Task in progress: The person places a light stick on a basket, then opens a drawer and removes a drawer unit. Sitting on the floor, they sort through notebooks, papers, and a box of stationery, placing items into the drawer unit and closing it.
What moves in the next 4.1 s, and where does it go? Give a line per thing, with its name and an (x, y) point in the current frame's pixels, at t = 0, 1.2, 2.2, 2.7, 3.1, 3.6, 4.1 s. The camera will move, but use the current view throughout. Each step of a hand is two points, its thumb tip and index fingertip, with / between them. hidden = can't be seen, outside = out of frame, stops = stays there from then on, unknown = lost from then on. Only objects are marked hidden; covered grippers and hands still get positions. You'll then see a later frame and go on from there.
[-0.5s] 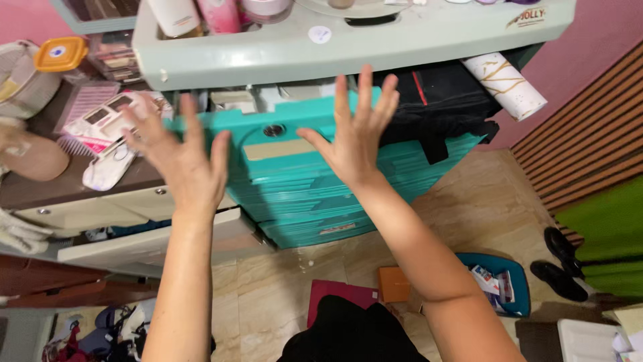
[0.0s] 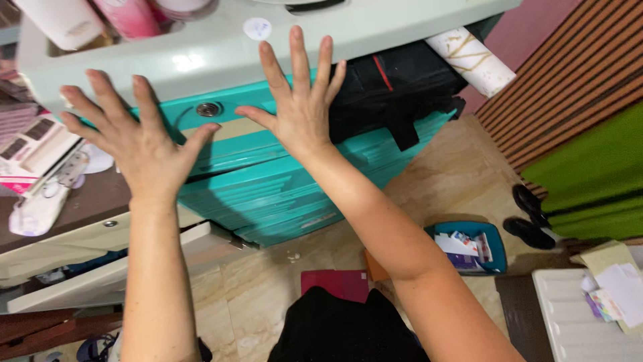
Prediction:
left hand: (206, 139)/(138, 83) (292, 149)/(294, 102) (429, 237)/(440, 236) (474, 232)/(482, 230) (483, 220)/(491, 218) (493, 181)/(501, 182) (541, 207)/(549, 213)
right hand: (238, 111)/(263, 47) (354, 125)/(340, 105) (553, 256)/(549, 246) (590, 265)/(584, 254) (596, 263)/(591, 252) (555, 233)/(554, 224) (589, 296)/(592, 288)

